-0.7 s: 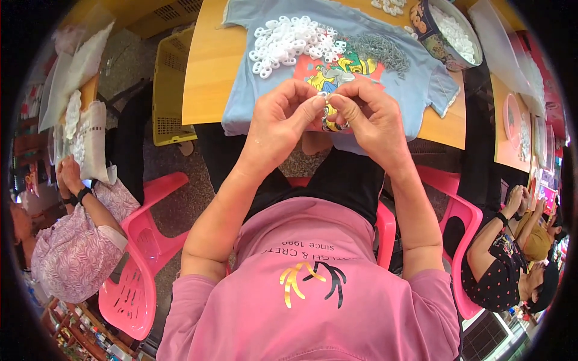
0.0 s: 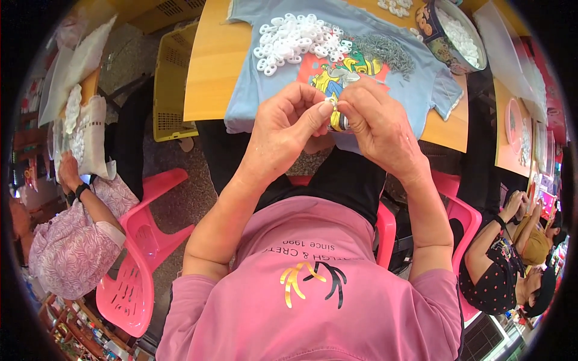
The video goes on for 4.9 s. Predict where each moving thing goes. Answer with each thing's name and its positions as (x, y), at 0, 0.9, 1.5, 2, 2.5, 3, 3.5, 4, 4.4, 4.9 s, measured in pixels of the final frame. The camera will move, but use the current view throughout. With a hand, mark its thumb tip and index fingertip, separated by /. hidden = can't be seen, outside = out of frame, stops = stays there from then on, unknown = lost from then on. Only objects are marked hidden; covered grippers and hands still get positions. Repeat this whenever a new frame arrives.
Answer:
small white plastic piece: (330, 101) (307, 87) (308, 81) (323, 85) (322, 85) (323, 89) (320, 98) (285, 120) (173, 77) hidden
small white plastic piece: hidden (319, 51) (338, 64) (341, 79) (336, 82) (332, 86) (321, 95) (286, 119) (173, 77) hidden
left hand: (332, 106)/(326, 108) (307, 90)/(305, 91) (309, 86)/(308, 88) (324, 89)/(322, 90) (325, 91)/(322, 91) (326, 93)/(323, 96) (322, 103)/(332, 86) (289, 127)/(312, 115) (184, 75)/(175, 64) (230, 86)/(218, 68)
right hand: (344, 107)/(347, 103) (326, 63)/(329, 57) (345, 59)/(336, 63) (354, 80)/(339, 69) (347, 87)/(337, 75) (340, 93)/(334, 78) (334, 98)/(330, 64) (299, 125)/(311, 64) (350, 69)/(349, 60) (341, 61)/(348, 58)

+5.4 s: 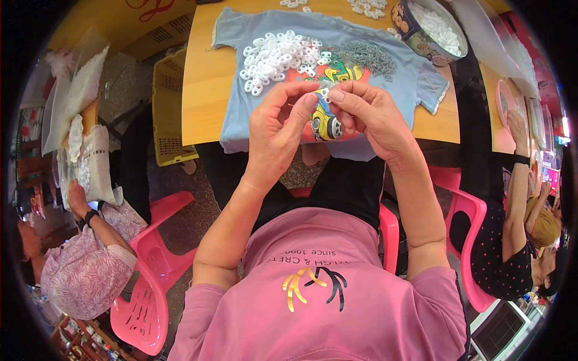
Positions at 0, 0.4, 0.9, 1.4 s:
small white plastic piece: (323, 94) (328, 126) (326, 117) (328, 107)
left hand: (314, 100)/(315, 88) (321, 124)/(325, 114) (321, 117)/(322, 112) (325, 110)/(323, 105)
right hand: (337, 92)/(330, 99) (335, 112)/(331, 128) (334, 119)/(330, 119) (342, 103)/(340, 103)

